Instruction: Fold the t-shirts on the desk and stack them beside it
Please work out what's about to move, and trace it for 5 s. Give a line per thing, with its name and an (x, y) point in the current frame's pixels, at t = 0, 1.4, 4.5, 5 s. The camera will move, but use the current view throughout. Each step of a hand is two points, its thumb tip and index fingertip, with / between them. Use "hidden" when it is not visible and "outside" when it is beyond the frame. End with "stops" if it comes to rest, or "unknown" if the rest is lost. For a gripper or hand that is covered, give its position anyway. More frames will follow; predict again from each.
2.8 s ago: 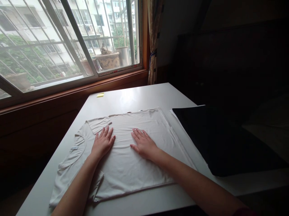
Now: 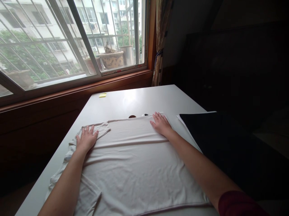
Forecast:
white t-shirt: (130, 163) (130, 163) (130, 178) (132, 185)
right hand: (151, 121)/(153, 114) (171, 170)/(164, 156) (251, 207)/(238, 197) (270, 205)/(258, 195)

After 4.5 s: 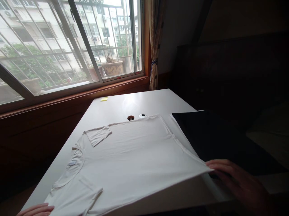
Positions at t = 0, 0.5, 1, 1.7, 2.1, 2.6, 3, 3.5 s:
white t-shirt: (129, 164) (130, 169) (126, 151) (127, 146) (126, 144) (126, 144) (129, 143) (130, 138)
right hand: (218, 173)/(210, 168) (228, 168)/(220, 162) (195, 128)/(191, 126) (163, 116)/(163, 117) (165, 114)/(165, 114) (162, 115)/(162, 115) (160, 116)/(160, 116) (163, 111)/(163, 113)

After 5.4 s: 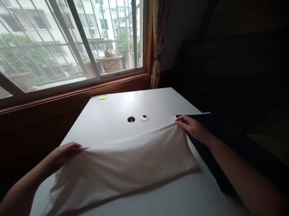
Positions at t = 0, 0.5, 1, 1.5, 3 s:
left hand: (83, 150)/(83, 150) (91, 146)/(92, 144) (101, 167)/(102, 151) (94, 164)/(95, 150) (119, 149)/(120, 138)
right hand: (177, 122)/(176, 122) (168, 125)/(166, 124) (157, 155)/(152, 142) (159, 153)/(158, 139) (135, 145)/(134, 134)

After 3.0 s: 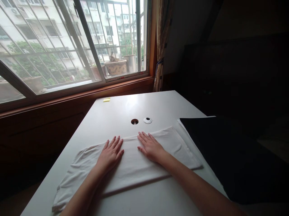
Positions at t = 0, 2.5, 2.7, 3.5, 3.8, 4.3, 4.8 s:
white t-shirt: (130, 164) (129, 162) (129, 159) (157, 150) (155, 154) (155, 154) (158, 152)
left hand: (123, 151)/(123, 140) (73, 174)/(65, 180) (68, 161)/(61, 167) (180, 176)/(185, 160) (142, 177)/(144, 159) (132, 175)/(141, 168) (129, 175)/(138, 166)
right hand: (138, 147)/(137, 136) (172, 150)/(166, 147) (172, 150)/(166, 148) (177, 141)/(170, 137) (173, 149)/(172, 136) (173, 146)/(172, 137) (176, 138)/(170, 127)

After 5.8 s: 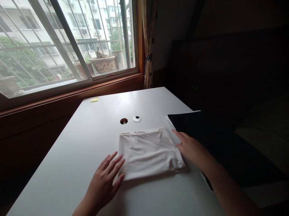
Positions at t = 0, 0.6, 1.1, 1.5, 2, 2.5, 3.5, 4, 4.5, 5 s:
white t-shirt: (148, 154) (148, 154) (148, 154) (148, 154) (148, 154) (150, 175) (139, 161) (141, 161) (142, 159) (142, 157)
left hand: (121, 174)/(127, 159) (128, 143)/(128, 133) (115, 169)/(126, 162) (114, 185)/(125, 181) (120, 184)/(126, 181) (105, 194)/(111, 193) (130, 152)/(132, 141) (120, 141)/(121, 140) (116, 138)/(115, 140) (117, 138)/(115, 139)
right hand: (176, 143)/(169, 130) (154, 137)/(152, 128) (164, 163)/(157, 150) (187, 169)/(177, 166) (187, 163)/(180, 162) (201, 167)/(197, 167) (139, 156)/(135, 144) (156, 135)/(152, 131) (156, 130)/(157, 129) (157, 128)/(158, 128)

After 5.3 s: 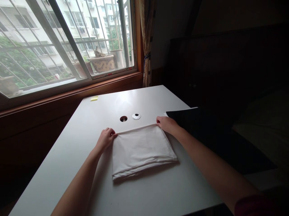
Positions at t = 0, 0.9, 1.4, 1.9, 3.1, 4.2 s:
white t-shirt: (142, 151) (134, 147) (137, 150) stops
left hand: (116, 134)/(115, 135) (111, 172)/(111, 176) (106, 172)/(109, 176) (120, 159)/(125, 155) (132, 142)/(132, 132) (124, 139)/(124, 129)
right hand: (158, 124)/(157, 124) (166, 153)/(166, 156) (174, 161)/(167, 164) (157, 154)/(149, 154) (142, 140)/(141, 130) (145, 160)/(140, 148)

